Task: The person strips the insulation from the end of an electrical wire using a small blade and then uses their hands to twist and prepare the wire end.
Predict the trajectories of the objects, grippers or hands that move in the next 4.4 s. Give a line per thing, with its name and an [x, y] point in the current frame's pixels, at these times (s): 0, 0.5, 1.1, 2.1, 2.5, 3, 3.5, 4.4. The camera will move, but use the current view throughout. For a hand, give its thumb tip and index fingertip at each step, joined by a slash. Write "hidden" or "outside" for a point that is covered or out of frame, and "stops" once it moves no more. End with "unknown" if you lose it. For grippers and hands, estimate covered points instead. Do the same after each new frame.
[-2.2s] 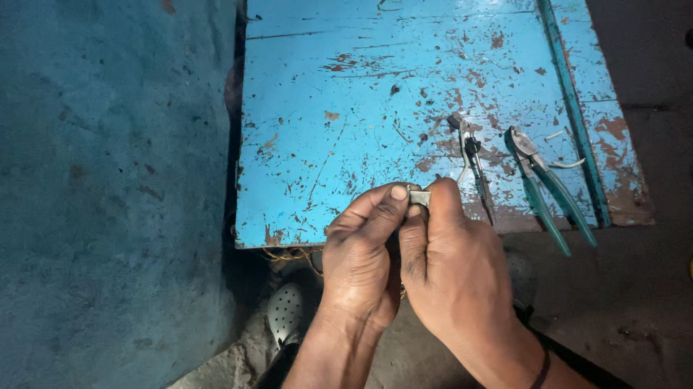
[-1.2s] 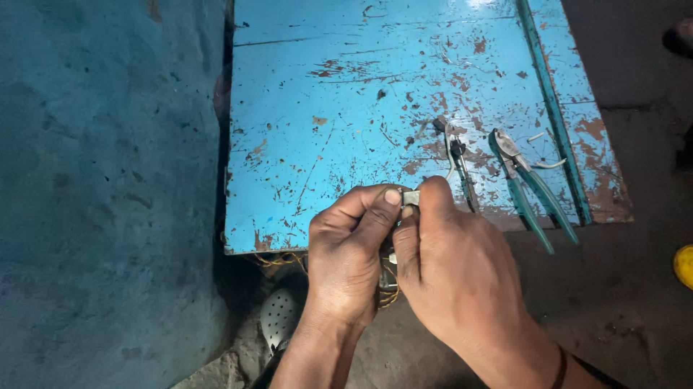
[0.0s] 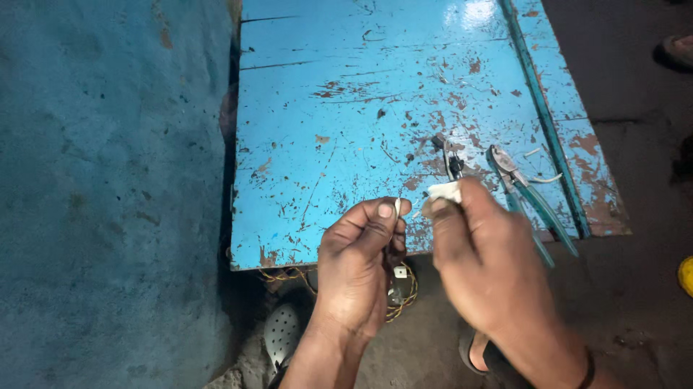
small flat metal blade: [446, 192] [421, 205] [417, 205] [413, 210] [400, 214] [412, 209] [413, 208] [463, 200]
short white wire with black connector: [397, 206] [400, 205] [400, 205] [400, 206] [389, 208] [401, 208] [397, 210] [419, 211]
left hand: [388, 209]/[403, 209] [389, 206]/[403, 209] [387, 206]/[404, 209] [390, 207]/[402, 209] [383, 209]/[396, 211] [396, 214]/[399, 213] [389, 221]/[396, 211] [418, 223]/[416, 213]
right hand: [441, 209]/[444, 220] [413, 217]/[428, 219] [409, 220]/[427, 218] [402, 224]/[425, 227] [389, 229]/[412, 226] [402, 225]/[423, 225] [408, 227]/[427, 225] [438, 223]/[432, 211]

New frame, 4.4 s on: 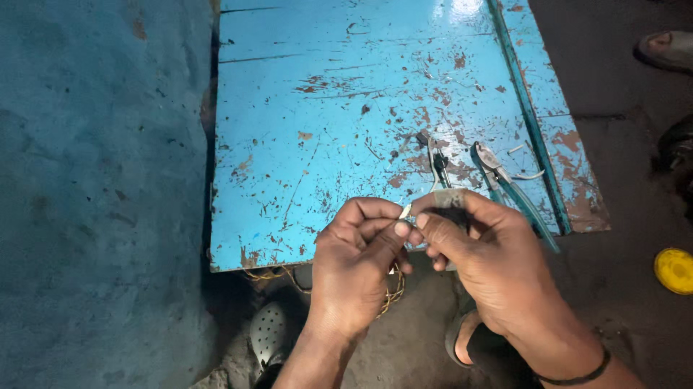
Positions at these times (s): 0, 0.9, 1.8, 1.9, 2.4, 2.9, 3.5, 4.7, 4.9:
small flat metal blade: [449, 201] [458, 206] [456, 199] [452, 200] [449, 206] [451, 203] [453, 200] [441, 204] [437, 211]
short white wire with black connector: [405, 212] [415, 217] [417, 215] [413, 212] [405, 211] [408, 212] [415, 214] [396, 210] [391, 216]
left hand: [405, 224]/[402, 214] [412, 228]/[411, 222] [411, 224]/[412, 229] [407, 222]/[410, 227] [401, 219]/[400, 225] [405, 222]/[409, 228] [407, 223]/[412, 230] [389, 219]/[386, 213] [383, 221]/[381, 215]
right hand: [425, 224]/[418, 212] [428, 218]/[422, 212] [428, 215]/[426, 215] [427, 213]/[423, 213] [419, 217]/[415, 210] [422, 216]/[420, 216] [424, 214]/[419, 215] [412, 211]/[407, 213] [403, 219]/[399, 222]

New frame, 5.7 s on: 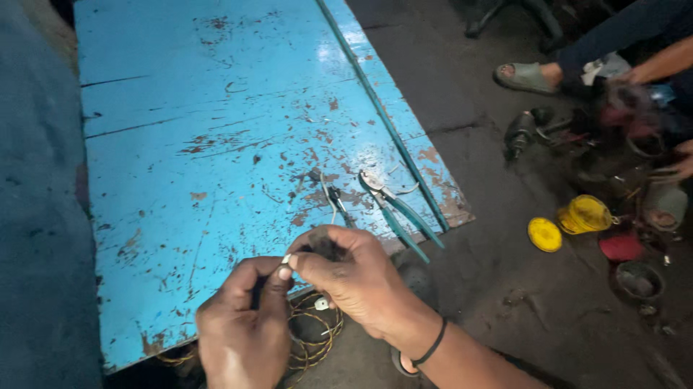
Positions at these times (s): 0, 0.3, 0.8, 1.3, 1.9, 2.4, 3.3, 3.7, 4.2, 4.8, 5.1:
small flat metal blade: [323, 244] [319, 241] [317, 238] [331, 237] [322, 256] [268, 266] [261, 269] stops
short white wire with black connector: [286, 259] [283, 260] [287, 255] [299, 255] [254, 274] [258, 279] [264, 279] stops
left hand: [281, 268]/[283, 265] [284, 271]/[284, 263] [284, 268]/[285, 264] [287, 271]/[282, 267] [246, 282]/[241, 280] [246, 287]/[243, 286] [257, 285]/[258, 284] [259, 289]/[255, 292] [261, 290]/[256, 289] [262, 287]/[258, 285] [260, 285]/[255, 278]
right hand: [296, 259]/[293, 263] [293, 259]/[291, 260] [299, 259]/[294, 257] [316, 242]/[319, 244] [322, 250]/[318, 247] [286, 265]/[281, 259] [283, 272]/[277, 266] [284, 274]/[276, 267] [284, 274]/[275, 268] [285, 278]/[282, 271] [280, 276]/[280, 271]

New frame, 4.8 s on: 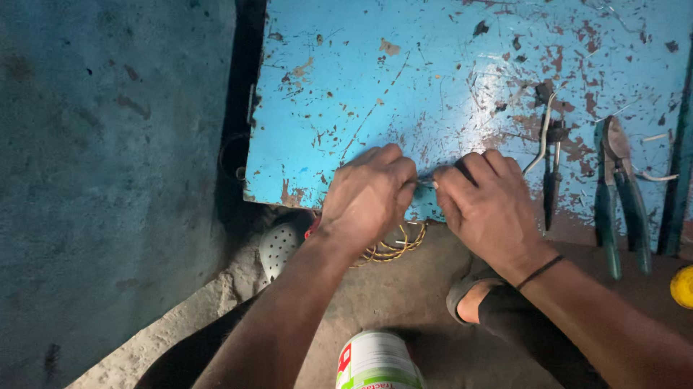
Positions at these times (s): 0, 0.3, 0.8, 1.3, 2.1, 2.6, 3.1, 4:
small flat metal blade: [428, 176] [424, 175] [425, 179] [426, 177] [475, 194] [527, 212] stops
short white wire with black connector: [422, 183] [418, 179] [420, 180] [418, 176] [460, 158] [594, 207] [618, 233] [603, 236]
left hand: [410, 187]/[406, 181] [409, 183]/[408, 173] [407, 181]/[402, 174] [394, 171]/[389, 161] [441, 166]/[434, 163] [586, 226]/[575, 224] [615, 251]/[604, 246] [586, 246]/[587, 251]
right hand: [438, 190]/[441, 182] [434, 184]/[439, 180] [439, 185]/[446, 186] [443, 184]/[450, 183] [471, 185]/[472, 147] [608, 226]/[591, 199] [632, 246]/[620, 220] [626, 252]/[607, 236]

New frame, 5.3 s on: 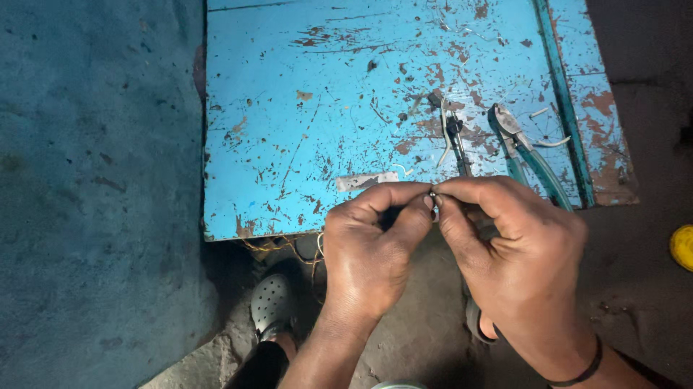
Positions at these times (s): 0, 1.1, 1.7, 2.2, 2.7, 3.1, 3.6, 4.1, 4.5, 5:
right hand: [438, 201]/[446, 183] [439, 198]/[446, 180] [446, 200]/[448, 185] [451, 194]/[442, 183] [459, 192]/[448, 184] [450, 194]/[438, 185] [447, 194]/[435, 192] [453, 196]/[440, 195] [444, 195]/[432, 192] [445, 201]/[434, 190]

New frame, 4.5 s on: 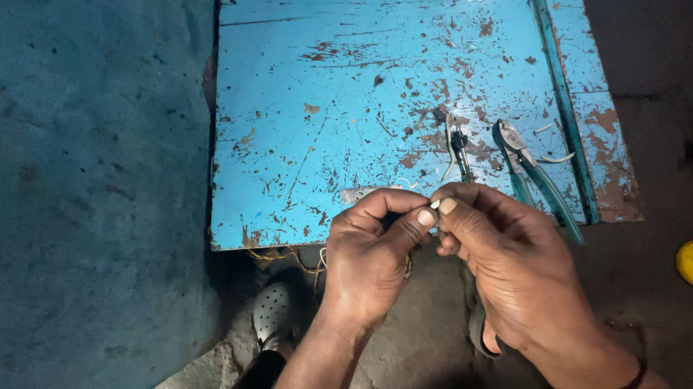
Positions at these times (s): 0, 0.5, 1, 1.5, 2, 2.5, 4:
short white wire with black connector: [435, 204] [432, 207] [431, 203] [429, 200] [426, 199] [426, 201] [417, 205]
left hand: [430, 214]/[431, 210] [428, 214]/[427, 209] [421, 213]/[426, 210] [418, 209]/[424, 209] [417, 208]/[418, 211] [415, 208]/[414, 208] [408, 210]/[414, 222]
right hand: [448, 209]/[436, 206] [449, 215]/[438, 204] [438, 210]/[428, 207] [442, 208]/[431, 195] [438, 210]/[432, 194] stops

